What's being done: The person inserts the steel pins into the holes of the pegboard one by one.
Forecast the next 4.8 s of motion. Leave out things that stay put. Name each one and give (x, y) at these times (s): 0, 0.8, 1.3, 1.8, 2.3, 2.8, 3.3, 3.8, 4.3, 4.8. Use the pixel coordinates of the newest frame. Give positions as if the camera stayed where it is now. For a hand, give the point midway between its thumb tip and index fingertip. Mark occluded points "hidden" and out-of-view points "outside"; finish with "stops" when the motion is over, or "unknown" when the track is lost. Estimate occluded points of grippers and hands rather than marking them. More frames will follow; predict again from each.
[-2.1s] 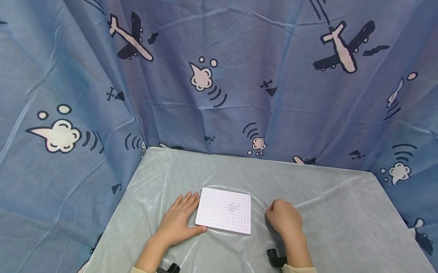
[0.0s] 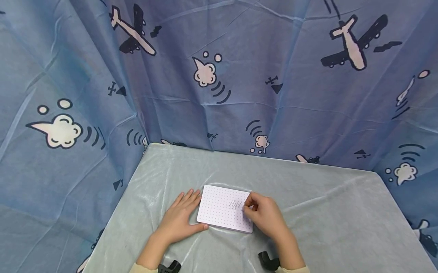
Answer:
thin steel pin: hidden hidden hidden hidden hidden hidden hidden hidden (266, 201) (255, 200)
right hand: (254, 209) (252, 210) (261, 202) (276, 204) (279, 211) (280, 213) (281, 214) (283, 205) (278, 199) (264, 200)

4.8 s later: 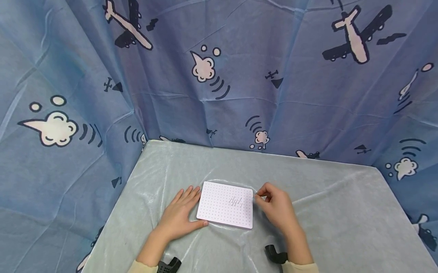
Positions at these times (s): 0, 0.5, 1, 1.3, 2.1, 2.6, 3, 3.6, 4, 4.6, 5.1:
thin steel pin: (255, 197) (247, 202) stops
right hand: (264, 197) (257, 202) (255, 204) (254, 204) (254, 202) (275, 199) (279, 207) (279, 210) (280, 208) (280, 204) (277, 197)

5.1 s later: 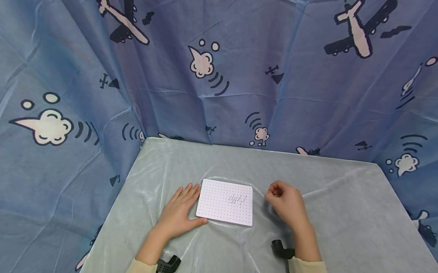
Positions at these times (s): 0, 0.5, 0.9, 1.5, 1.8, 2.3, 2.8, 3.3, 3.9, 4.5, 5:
thin steel pin: (265, 196) (254, 197) (250, 199) stops
right hand: (277, 194) (263, 196) (260, 198) (258, 200) (257, 200) (257, 200) (276, 198) (279, 204) (279, 208) (279, 206) (277, 201)

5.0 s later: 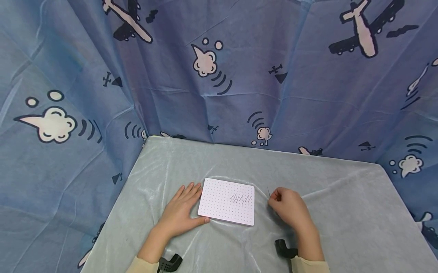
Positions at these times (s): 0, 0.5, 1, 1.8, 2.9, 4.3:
thin steel pin: (268, 193) (268, 194) (264, 195) (253, 199) stops
right hand: (279, 201) (280, 200) (275, 196) (261, 201) (260, 201) (279, 203)

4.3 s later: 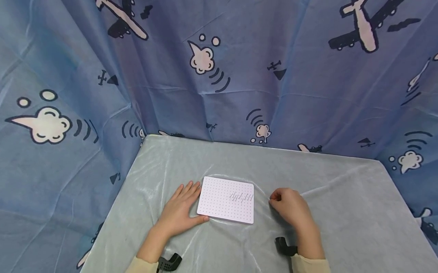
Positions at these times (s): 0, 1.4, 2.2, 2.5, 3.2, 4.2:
thin steel pin: hidden (264, 196) (255, 198) (251, 201) (248, 202) (252, 202)
right hand: (278, 201) (275, 198) (264, 199) (260, 201) stops

